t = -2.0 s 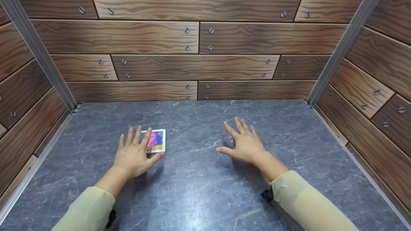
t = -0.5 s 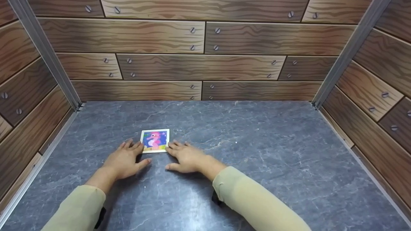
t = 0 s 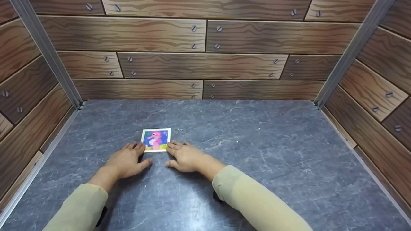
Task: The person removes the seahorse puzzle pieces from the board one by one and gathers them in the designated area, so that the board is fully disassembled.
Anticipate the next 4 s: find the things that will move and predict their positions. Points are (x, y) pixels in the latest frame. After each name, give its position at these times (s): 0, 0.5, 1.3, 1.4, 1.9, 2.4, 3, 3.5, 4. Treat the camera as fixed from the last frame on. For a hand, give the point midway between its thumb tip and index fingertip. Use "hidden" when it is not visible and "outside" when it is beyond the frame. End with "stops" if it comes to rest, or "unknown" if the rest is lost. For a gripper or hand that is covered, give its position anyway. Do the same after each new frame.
square seahorse puzzle board: (155, 140) (164, 144) (186, 153) (188, 154) (197, 158) (204, 162) (209, 167) (212, 170) (213, 171)
blue-green corner puzzle piece: (148, 134) (156, 138) (178, 146) (179, 147) (188, 151) (195, 155) (200, 159) (202, 162) (203, 162)
pink seahorse head puzzle piece: (156, 134) (164, 138) (186, 146) (188, 147) (196, 151) (204, 155) (209, 159) (212, 162) (212, 163)
left hand: (156, 154) (164, 159) (185, 169) (187, 170) (196, 175) (202, 180) (207, 186) (210, 189) (210, 185)
right hand: (173, 157) (184, 159) (208, 169) (210, 170) (219, 175) (227, 180) (233, 185) (235, 188) (236, 189)

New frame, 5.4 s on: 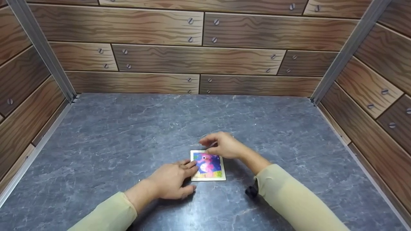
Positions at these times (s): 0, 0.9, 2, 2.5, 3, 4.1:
right hand: (208, 150) (204, 158) stops

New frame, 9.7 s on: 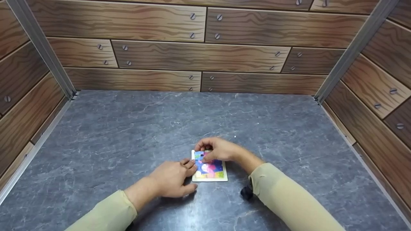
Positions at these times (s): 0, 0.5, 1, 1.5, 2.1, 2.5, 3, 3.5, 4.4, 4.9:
blue-green corner puzzle piece: (199, 155) (199, 155) (199, 152) (209, 138) (223, 134) (224, 134) (226, 136) stops
right hand: (206, 159) (205, 158) (206, 153) (217, 140) (231, 137) (232, 137) stops

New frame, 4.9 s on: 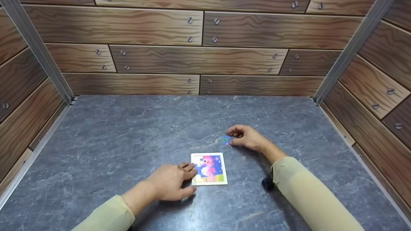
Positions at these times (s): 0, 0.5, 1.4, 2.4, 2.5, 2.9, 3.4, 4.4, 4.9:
right hand: (234, 141) (235, 139) (217, 147) (209, 161) stops

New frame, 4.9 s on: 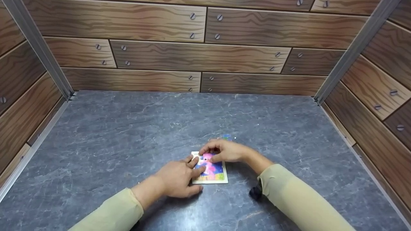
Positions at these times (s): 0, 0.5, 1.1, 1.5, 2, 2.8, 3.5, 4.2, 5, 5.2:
pink seahorse head puzzle piece: (208, 157) (209, 157) (209, 157) (208, 157) (208, 157) (207, 157) (206, 156) (208, 143) (232, 134) (235, 134)
right hand: (211, 160) (214, 158) (214, 159) (213, 160) (212, 160) (212, 161) (211, 158) (215, 145) (238, 137) (241, 137)

